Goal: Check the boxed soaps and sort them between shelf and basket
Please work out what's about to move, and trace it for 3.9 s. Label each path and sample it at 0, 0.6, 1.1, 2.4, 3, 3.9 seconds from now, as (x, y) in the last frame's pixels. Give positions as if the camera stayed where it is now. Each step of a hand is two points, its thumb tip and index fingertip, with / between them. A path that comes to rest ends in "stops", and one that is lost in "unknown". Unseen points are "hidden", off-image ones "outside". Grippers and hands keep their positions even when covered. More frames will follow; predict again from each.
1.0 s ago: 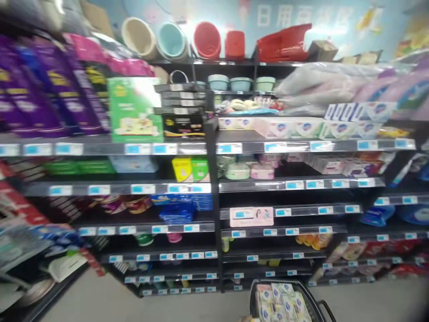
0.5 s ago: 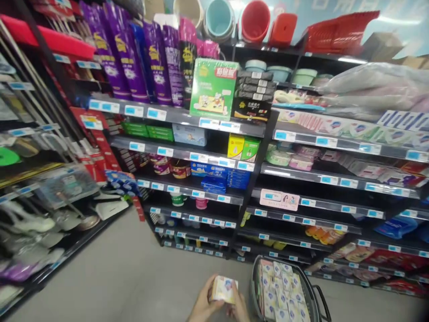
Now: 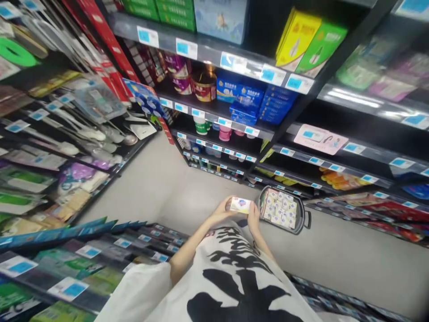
white and yellow soap box: (240, 206) (238, 209) (240, 208) (226, 201) (232, 207) (232, 209)
left hand: (239, 214)/(237, 198) (236, 217)/(234, 201) (237, 217)/(236, 201) (228, 213)/(229, 201) stops

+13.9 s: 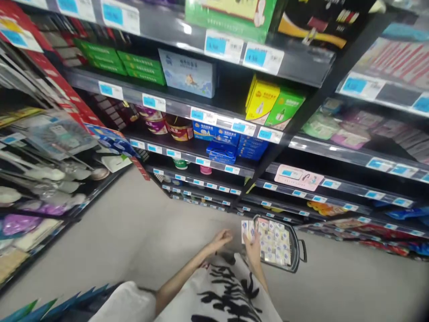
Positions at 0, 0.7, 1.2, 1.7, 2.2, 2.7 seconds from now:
white and yellow soap box: (248, 232) (235, 234) (236, 234) (238, 238) (250, 245) (244, 248)
left hand: (233, 238)/(233, 233) (225, 228)/(228, 227) (226, 229)/(228, 227) (230, 240)/(233, 233) (235, 259)/(242, 260) (238, 270)/(240, 249)
right hand: (244, 234)/(251, 228) (232, 241)/(245, 230) (234, 242)/(246, 231) unknown

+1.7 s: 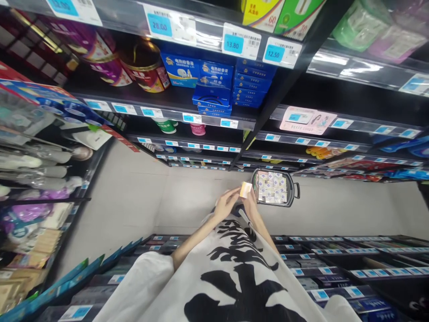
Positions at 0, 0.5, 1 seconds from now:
white and yellow soap box: (245, 191) (257, 194) (252, 198)
left hand: (238, 194)/(240, 187) (246, 208)/(252, 207) (249, 215)/(249, 199)

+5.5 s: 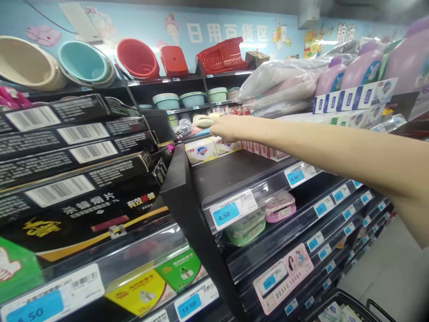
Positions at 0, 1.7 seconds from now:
right hand: (219, 141)/(215, 138) outside

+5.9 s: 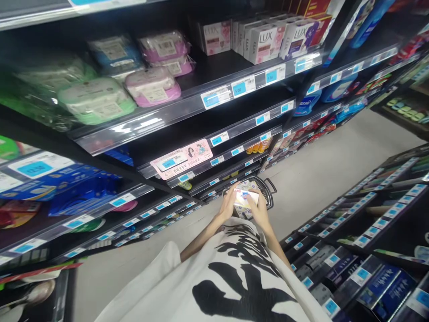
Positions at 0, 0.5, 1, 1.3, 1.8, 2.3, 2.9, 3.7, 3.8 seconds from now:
white and yellow soap box: (246, 199) (249, 197) (244, 191) (237, 196) (237, 195) (240, 195) (247, 199) stops
right hand: (248, 196)/(249, 192) (251, 195)/(253, 191) (249, 201)/(252, 187) (239, 207)/(242, 194) (241, 205)/(242, 194) (247, 203)/(245, 199) (247, 200)/(246, 195) (247, 203)/(249, 193) (248, 203)/(250, 193)

